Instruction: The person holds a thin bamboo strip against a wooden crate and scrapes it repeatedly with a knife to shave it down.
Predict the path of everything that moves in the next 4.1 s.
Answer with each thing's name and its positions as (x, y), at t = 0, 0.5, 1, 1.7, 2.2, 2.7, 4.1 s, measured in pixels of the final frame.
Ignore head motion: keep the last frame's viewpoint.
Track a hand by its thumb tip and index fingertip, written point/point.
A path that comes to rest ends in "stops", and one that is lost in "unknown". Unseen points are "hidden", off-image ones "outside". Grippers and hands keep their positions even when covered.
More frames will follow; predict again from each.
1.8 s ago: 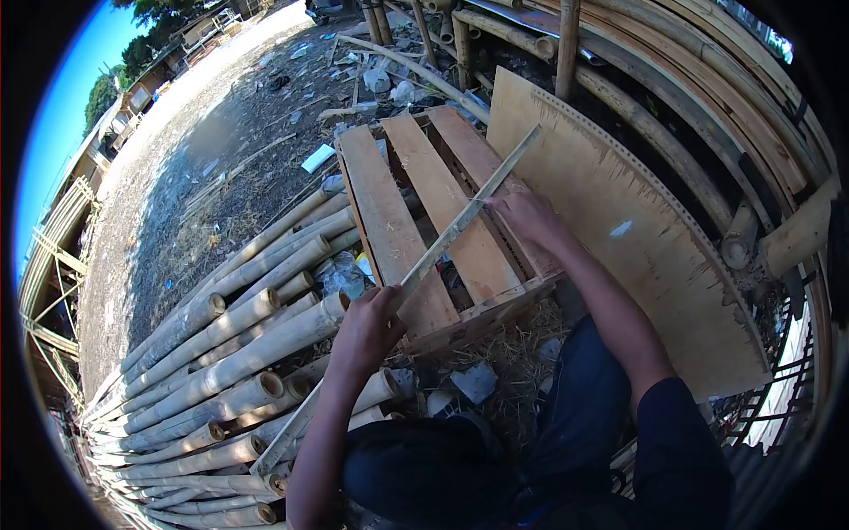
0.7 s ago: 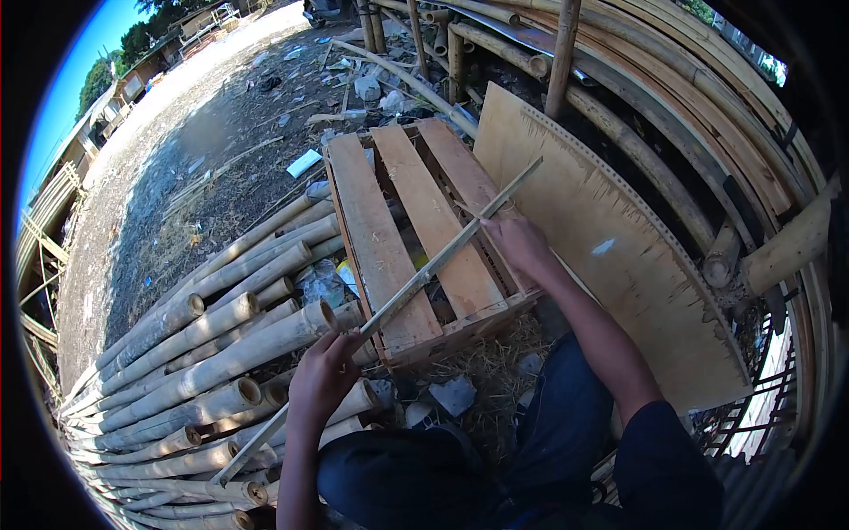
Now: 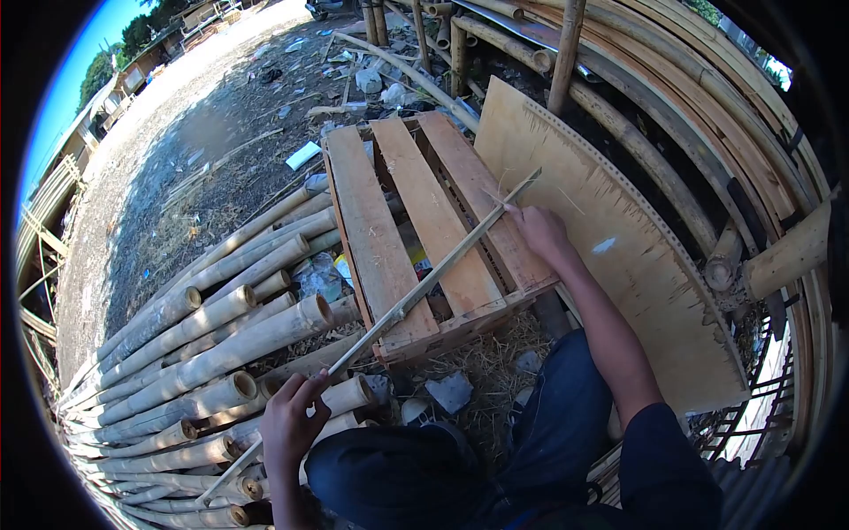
thin bamboo strip: (395, 313) (400, 315) (394, 309) (364, 315) (401, 291) (390, 304) (381, 309)
knife with blue handle: (504, 205) (461, 261) (512, 220) (493, 228) (506, 225) (505, 230) (481, 246)
left hand: (319, 400)/(324, 375) (332, 399)/(339, 377) (320, 375)/(330, 356) (353, 323)/(349, 291) (365, 329)/(361, 312) (345, 339)/(349, 319) (347, 342)/(349, 320)
right hand: (507, 207)/(526, 228) (473, 262)/(498, 283) (517, 223)/(536, 242) (494, 227)/(515, 246) (504, 223)/(522, 239) (507, 228)/(524, 253) (483, 255)/(510, 271)

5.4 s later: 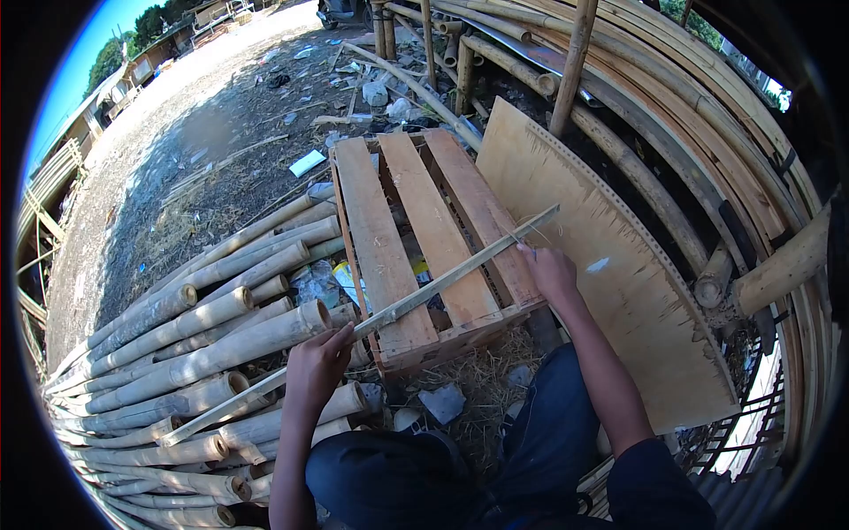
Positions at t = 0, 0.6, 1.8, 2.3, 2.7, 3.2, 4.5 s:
knife with blue handle: (521, 244) (514, 244) (548, 233) (560, 226) (549, 232) (534, 227) (551, 217)
right hand: (521, 246)/(537, 266) (523, 240)/(537, 261) (550, 235)/(560, 260) (552, 233)/(560, 254) (555, 228)/(561, 248) (539, 224)/(549, 242) (544, 218)/(553, 234)

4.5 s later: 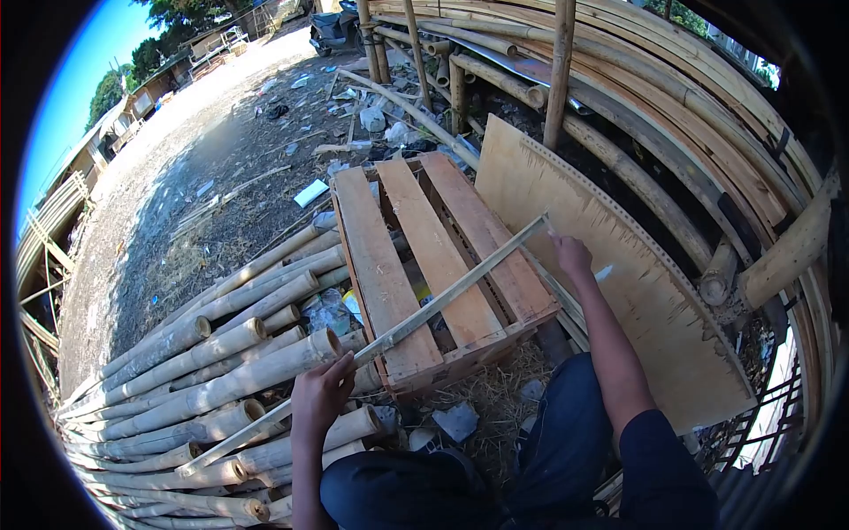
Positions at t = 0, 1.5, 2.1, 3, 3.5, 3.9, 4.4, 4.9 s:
thin bamboo strip: (379, 344) (385, 346) (377, 349) (342, 290) (341, 198) (383, 173) (414, 162) (421, 172)
knife with blue handle: (550, 231) (562, 215) (567, 246) (523, 248) (530, 228) (515, 231) (493, 247) (486, 253)
left hand: (351, 375)/(351, 356) (347, 377)/(348, 361) (345, 378)/(346, 362) (273, 298)/(278, 283) (317, 211)/(315, 190) (455, 350)/(454, 336) (493, 379)/(486, 363) (489, 363)/(483, 362)
right hand: (543, 232)/(554, 247) (563, 210)/(568, 233) (570, 241)/(581, 255) (507, 279)/(533, 266) (511, 254)/(529, 255) (490, 253)/(513, 254) (468, 252)/(474, 259) (459, 258)/(453, 261)

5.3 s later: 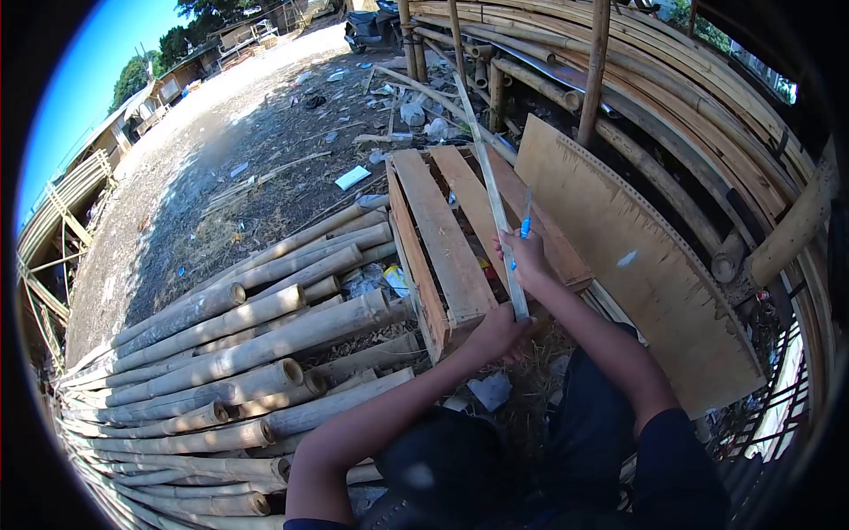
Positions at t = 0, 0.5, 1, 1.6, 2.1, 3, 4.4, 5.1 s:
thin bamboo strip: (486, 168) (482, 211) (489, 197) (495, 200) (491, 196) (495, 201) (497, 199) (484, 196)
knife with blue handle: (527, 221) (497, 228) (507, 241) (515, 247) (499, 258) (487, 295) (491, 255) (476, 277)
left hand: (531, 320)/(517, 323) (502, 327)/(507, 334) (493, 326)/(502, 334) (499, 329)/(507, 335) (512, 347)/(518, 352) (505, 316)/(503, 323) (511, 318)/(506, 334) (487, 303)/(486, 318)
right hand: (499, 231)/(508, 236) (480, 234)/(487, 247) (503, 246)/(510, 260) (507, 254)/(506, 267) (493, 292)/(508, 282) (496, 288)/(507, 305) (499, 255)/(515, 273) (483, 282)/(497, 288)

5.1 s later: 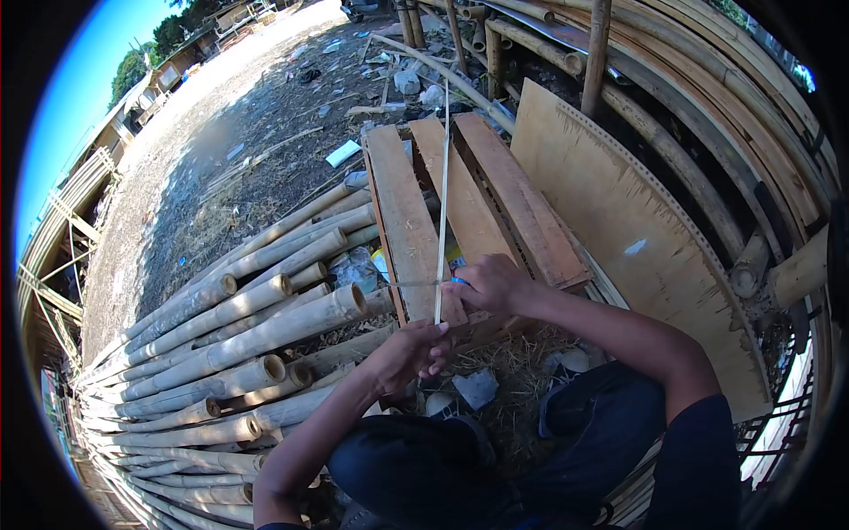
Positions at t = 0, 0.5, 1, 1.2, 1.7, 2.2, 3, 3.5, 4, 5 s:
thin bamboo strip: (444, 188) (438, 193) (447, 194) (445, 192) (439, 192) (442, 193) (437, 196) (441, 194) (436, 197) (434, 204)
knife with blue handle: (440, 282) (438, 306) (464, 237) (445, 292) (434, 296) (455, 248) (438, 285) (437, 298) (435, 298) (447, 224)
left hand: (445, 320)/(443, 336) (437, 322)/(436, 338) (457, 344)/(454, 359) (450, 337)/(448, 351) (440, 327)/(439, 344) (441, 322)/(446, 340) (440, 331)/(438, 349) (439, 324)/(438, 342) (441, 333)/(437, 350) (448, 347)/(442, 364)
right hand: (445, 291)/(468, 293) (439, 302)/(457, 319) (471, 242)/(493, 258) (448, 290)/(474, 308) (438, 300)/(466, 300) (464, 250)/(491, 267) (441, 291)/(467, 294) (443, 294)/(474, 307) (436, 296)/(464, 310) (451, 236)/(479, 253)

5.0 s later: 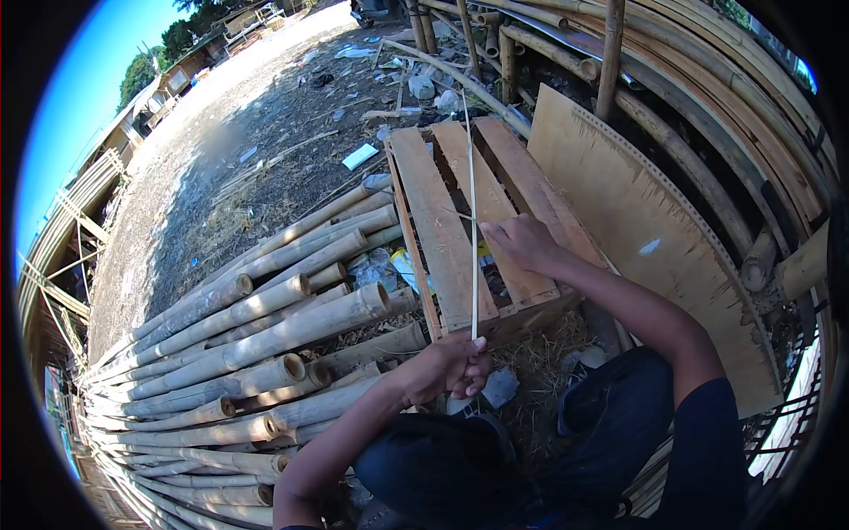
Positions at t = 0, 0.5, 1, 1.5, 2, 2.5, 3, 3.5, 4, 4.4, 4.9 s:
thin bamboo strip: (472, 199) (474, 198) (471, 199) (471, 201) (462, 196) (460, 196) (465, 207) (465, 214) (461, 208) (458, 212) (450, 210)
knife with blue handle: (478, 221) (474, 238) (501, 214) (510, 213) (468, 256) (462, 261) (470, 240) (472, 238) (444, 286) (488, 211) (495, 221)
left hand: (486, 337)/(480, 354) (491, 343)/(485, 358) (482, 346)/(473, 367) (483, 352)/(473, 372) (458, 328)/(461, 350) (437, 352)/(432, 377) (441, 365)/(437, 390) (452, 371)/(445, 401) (449, 362)/(441, 385) (446, 371)/(433, 397) (437, 356)/(429, 384)
right hand: (482, 232)/(507, 250) (474, 237)/(499, 257) (501, 216)/(527, 233) (507, 214)/(530, 230) (472, 257)/(508, 270) (460, 266)/(494, 276) (475, 243)/(504, 257) (476, 242)/(506, 258) (448, 288)/(481, 292) (488, 220)/(511, 232) (501, 224)/(534, 239)

